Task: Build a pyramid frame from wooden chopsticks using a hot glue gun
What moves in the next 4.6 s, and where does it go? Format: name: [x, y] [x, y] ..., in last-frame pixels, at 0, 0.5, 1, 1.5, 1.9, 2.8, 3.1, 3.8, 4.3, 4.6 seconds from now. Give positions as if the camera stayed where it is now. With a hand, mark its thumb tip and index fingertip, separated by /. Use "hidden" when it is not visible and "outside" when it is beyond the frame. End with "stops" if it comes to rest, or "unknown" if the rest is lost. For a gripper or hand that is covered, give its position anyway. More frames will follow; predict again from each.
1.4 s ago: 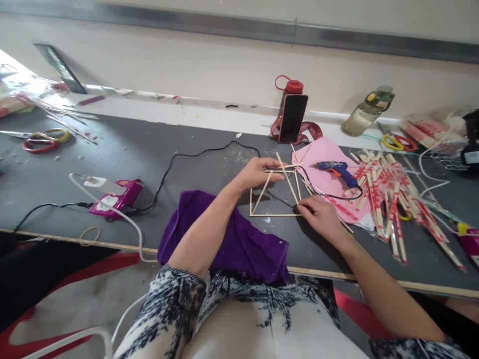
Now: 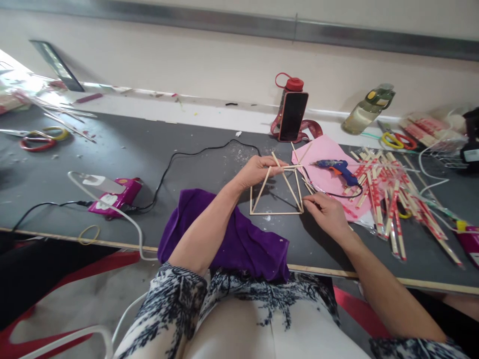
right hand: [306, 203]/[301, 204] [303, 212]/[300, 209] [302, 212]/[301, 212] [302, 212]/[299, 211] [306, 216]/[306, 213] [304, 211]/[307, 216] [305, 213]/[305, 216] [304, 213]/[302, 212] stops

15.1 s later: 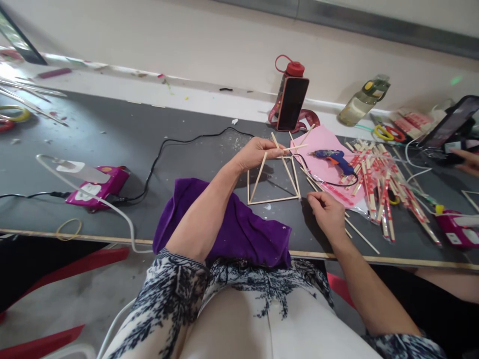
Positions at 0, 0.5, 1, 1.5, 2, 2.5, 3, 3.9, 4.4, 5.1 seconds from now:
right hand: [311, 198]/[307, 197] [306, 201]/[303, 199] [305, 203]/[302, 200] [305, 201]/[301, 200] [303, 199]/[300, 201] [300, 201]/[299, 200] [300, 199]/[302, 204] [302, 201]/[301, 199] [304, 205]/[303, 207] [307, 201]/[305, 200]

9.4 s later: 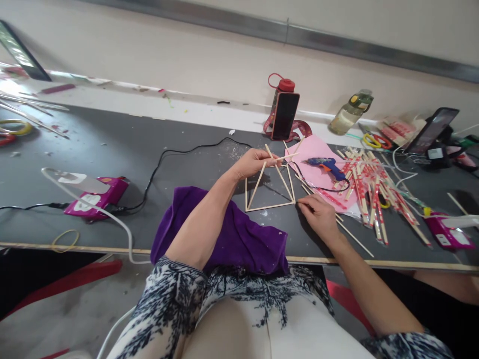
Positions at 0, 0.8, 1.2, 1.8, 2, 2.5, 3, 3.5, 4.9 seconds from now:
right hand: [302, 205]/[298, 203] [296, 203]/[294, 205] [297, 204]/[294, 206] [299, 204]/[301, 206] [300, 203]/[302, 206] [302, 202]/[305, 206] [292, 180]/[292, 171] [286, 165]/[284, 161] [286, 167]/[285, 163]

